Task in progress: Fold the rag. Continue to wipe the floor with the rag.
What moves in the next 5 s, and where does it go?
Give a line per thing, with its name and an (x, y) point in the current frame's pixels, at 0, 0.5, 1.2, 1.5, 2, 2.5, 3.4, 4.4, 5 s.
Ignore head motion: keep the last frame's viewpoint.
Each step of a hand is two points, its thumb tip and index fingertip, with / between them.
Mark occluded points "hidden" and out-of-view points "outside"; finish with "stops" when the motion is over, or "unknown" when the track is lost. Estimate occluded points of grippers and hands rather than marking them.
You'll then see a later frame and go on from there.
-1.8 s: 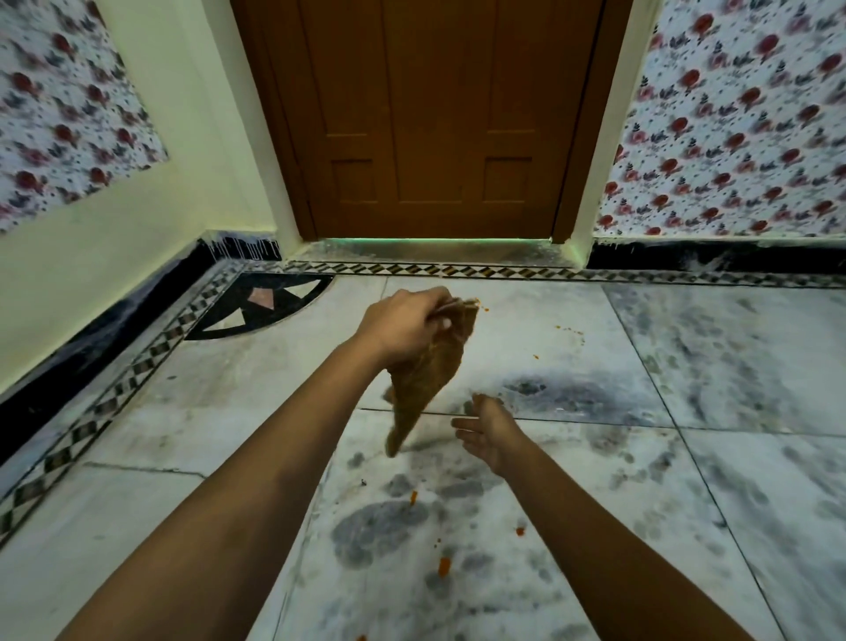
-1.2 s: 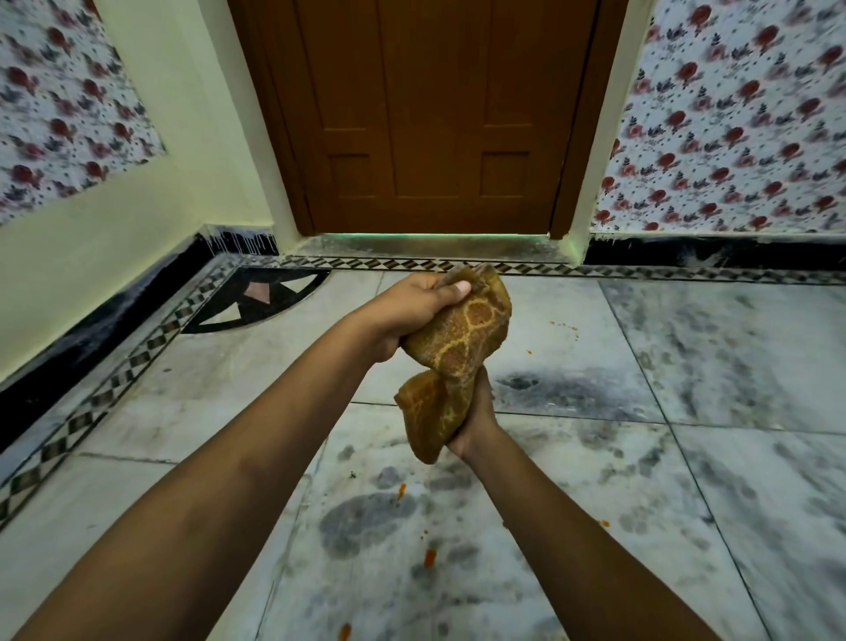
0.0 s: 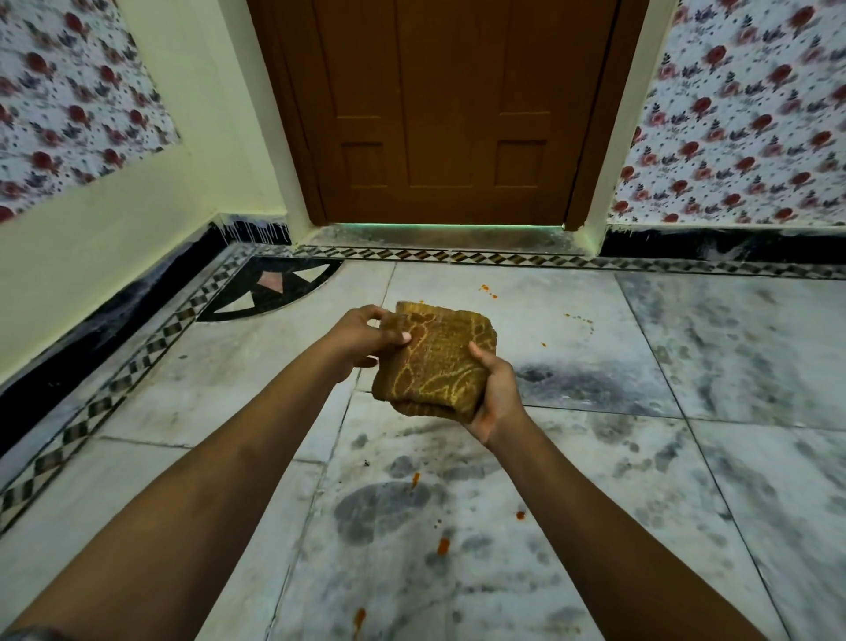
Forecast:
brown patterned rag: (435, 361) (462, 351) (422, 382) (397, 408) (386, 334) (415, 299) (405, 302) (425, 310) (420, 310)
left hand: (412, 338)/(399, 321) (450, 365)/(459, 356) (420, 368)/(432, 373) (390, 392)/(403, 396) (384, 320)/(383, 316) (421, 298)/(413, 291) (430, 305)/(422, 290) (448, 322)/(443, 302) (423, 314)/(431, 305)
right hand: (461, 342)/(442, 346) (489, 323)/(459, 338) (443, 367)/(435, 372) (468, 376)/(476, 375) (484, 358)/(505, 340) (489, 359)/(506, 344) (489, 359)/(507, 343) (489, 360)/(507, 343) (537, 360)/(566, 347)

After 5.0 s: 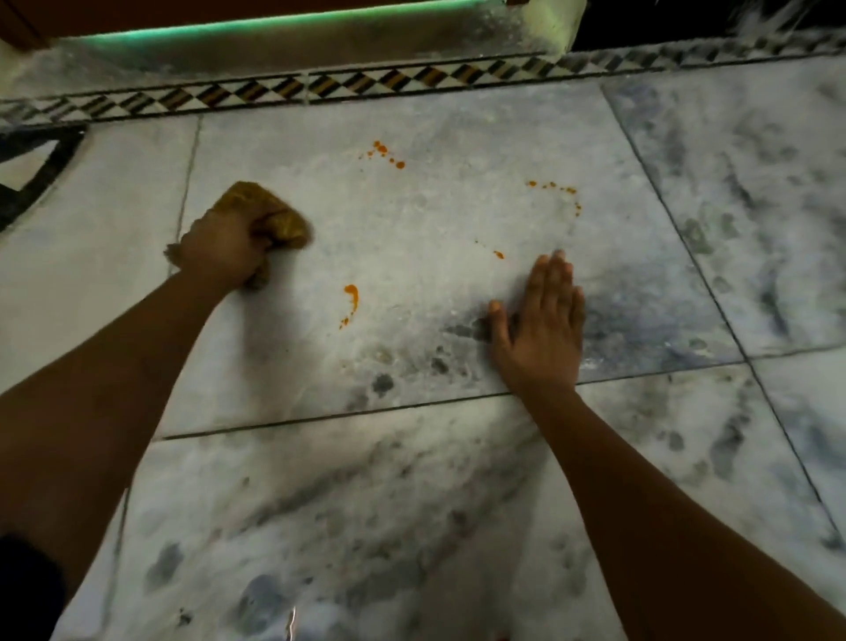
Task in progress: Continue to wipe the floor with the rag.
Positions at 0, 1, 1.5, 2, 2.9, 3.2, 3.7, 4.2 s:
brown patterned rag: (255, 223) (354, 179) (367, 187) (336, 184) (384, 185) (380, 162) (431, 210) (443, 191)
left hand: (263, 232)/(277, 208) (387, 208)/(388, 168) (399, 221)/(394, 180) (375, 212)/(370, 172) (421, 212)/(422, 174) (418, 183)/(415, 163) (477, 232)/(471, 201) (490, 213)/(486, 179)
right hand: (495, 301)/(545, 259) (497, 297)/(550, 264) (496, 296)/(549, 264) (495, 297)/(549, 266) (495, 298)/(548, 265) (496, 298)/(550, 262) (559, 306)/(605, 262) (558, 302)/(602, 262)

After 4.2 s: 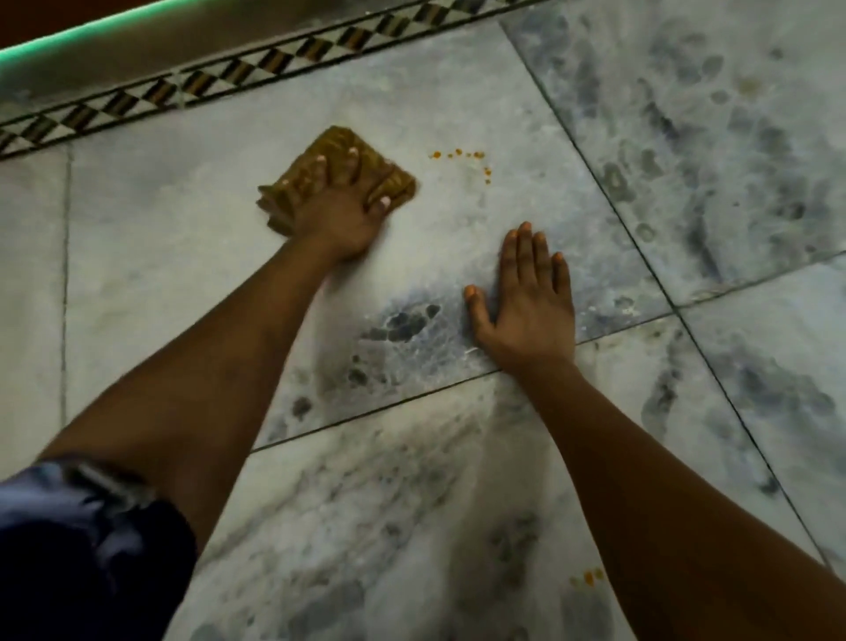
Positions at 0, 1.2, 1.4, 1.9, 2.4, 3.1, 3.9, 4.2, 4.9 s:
brown patterned rag: (337, 182) (452, 139) (432, 200) (444, 193) (451, 160) (404, 129) (421, 220) (356, 302) (209, 314)
left hand: (392, 198)/(384, 159) (501, 165)/(495, 125) (466, 247)/(480, 201) (482, 232)/(492, 192) (484, 192)/(491, 159) (452, 145)/(442, 109) (460, 257)/(475, 212) (336, 321)/(369, 272) (265, 310)/(239, 261)
right hand: (471, 285)/(517, 230) (472, 284)/(533, 229) (473, 280)/(539, 232) (474, 280)/(538, 235) (476, 281)/(540, 229) (473, 282)/(536, 232) (477, 285)/(536, 233) (470, 302)/(528, 244) (353, 372)/(395, 312)

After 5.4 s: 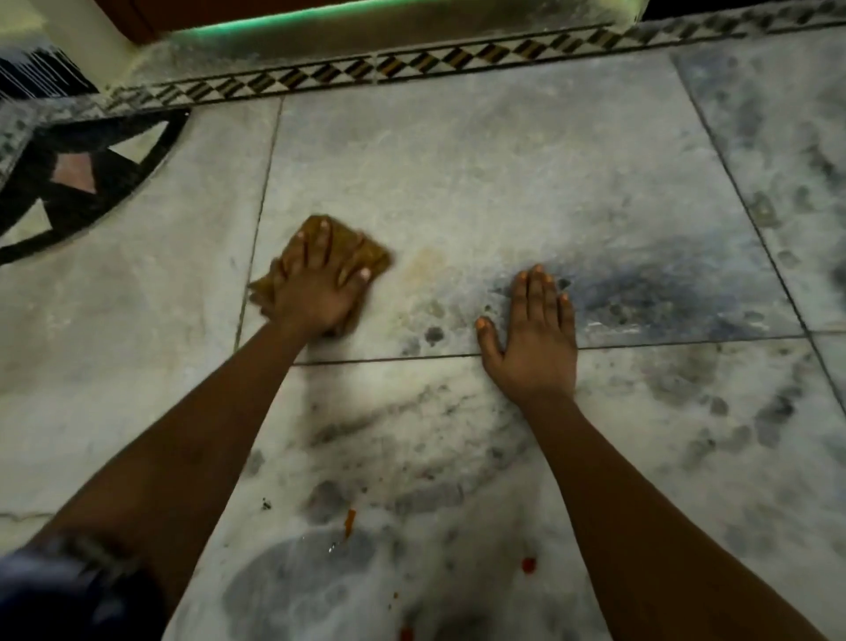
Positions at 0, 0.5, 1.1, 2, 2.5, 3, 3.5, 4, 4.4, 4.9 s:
brown patterned rag: (321, 271) (308, 315) (300, 310) (417, 281) (388, 218) (330, 242) (349, 318) (186, 515) (261, 574) (303, 587)
left hand: (369, 268)/(350, 230) (351, 327)/(336, 279) (346, 313)/(324, 271) (473, 307)/(465, 259) (440, 233)/(422, 195) (379, 250)/(363, 227) (350, 294)/(357, 270) (178, 519)/(202, 450) (325, 625)/(324, 508) outside/(366, 545)
right hand: (483, 316)/(527, 272) (483, 319)/(528, 271) (485, 318)/(529, 270) (483, 314)/(528, 270) (480, 316)/(527, 271) (483, 316)/(527, 272) (495, 342)/(529, 295) (451, 614)/(488, 467) outside/(462, 530) (449, 635)/(465, 543)

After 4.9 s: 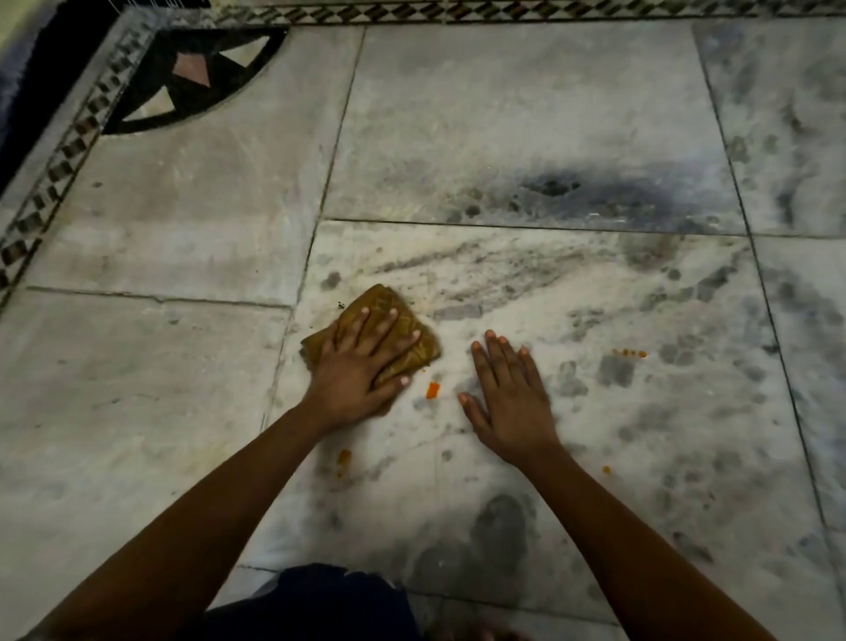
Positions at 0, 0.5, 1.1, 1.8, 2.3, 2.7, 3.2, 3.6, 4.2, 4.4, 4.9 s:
brown patterned rag: (371, 340) (382, 326) (369, 326) (348, 282) (362, 338) (425, 373) (410, 342) (411, 318) (462, 305) (488, 348) (540, 345)
left hand: (409, 377)/(413, 327) (424, 358)/(422, 311) (400, 357)/(407, 317) (387, 300)/(385, 263) (393, 375)/(396, 327) (458, 419)/(466, 365) (451, 384)/(448, 333) (453, 342)/(450, 300) (504, 328)/(504, 291) (519, 388)/(532, 350) (584, 392)/(594, 357)
right hand: (462, 389)/(478, 346) (461, 387)/(478, 347) (462, 391)/(478, 347) (462, 391)/(478, 345) (500, 404)/(519, 361) (517, 402)/(542, 363) (516, 408)/(540, 365) (524, 432)/(540, 383) (532, 433)/(546, 389) (549, 436)/(563, 393) (582, 439)/(602, 405)

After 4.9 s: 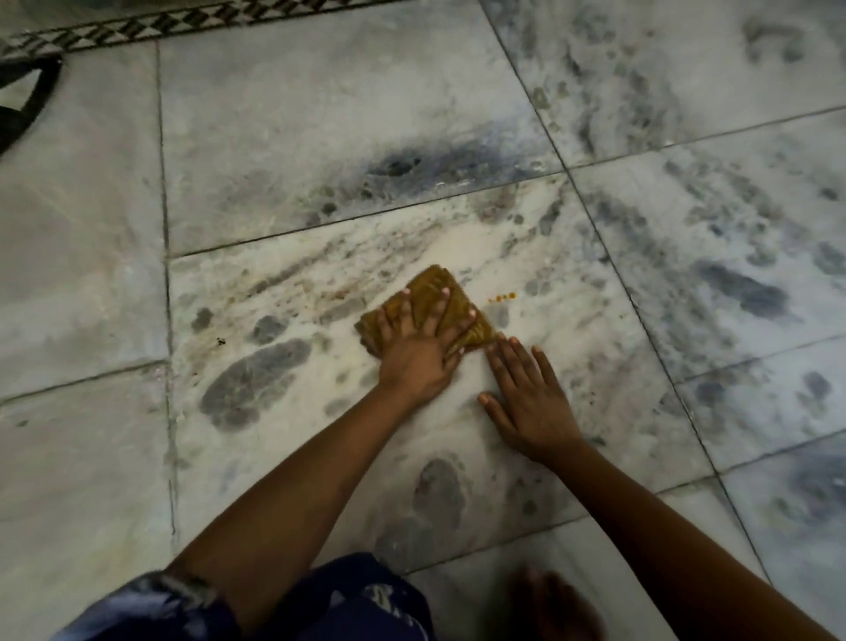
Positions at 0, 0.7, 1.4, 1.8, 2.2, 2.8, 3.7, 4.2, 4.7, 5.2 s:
brown patterned rag: (424, 316) (441, 314) (468, 321) (466, 280) (441, 266) (446, 265) (486, 271) (542, 288) (510, 322) (485, 377)
left hand: (471, 344)/(473, 311) (475, 346)/(478, 312) (499, 360)/(499, 317) (510, 303)/(505, 267) (482, 283)/(475, 250) (486, 286)/(479, 254) (525, 300)/(513, 263) (568, 324)/(571, 290) (541, 360)/(540, 319) (523, 411)/(513, 363)
right hand: (482, 386)/(493, 350) (530, 342)/(545, 303) (542, 377)/(548, 336) (551, 376)/(558, 332) (563, 382)/(564, 332) (575, 404)/(569, 343) (612, 405)/(610, 366) (609, 412)/(609, 365) (624, 398)/(626, 363) (579, 385)/(584, 339)

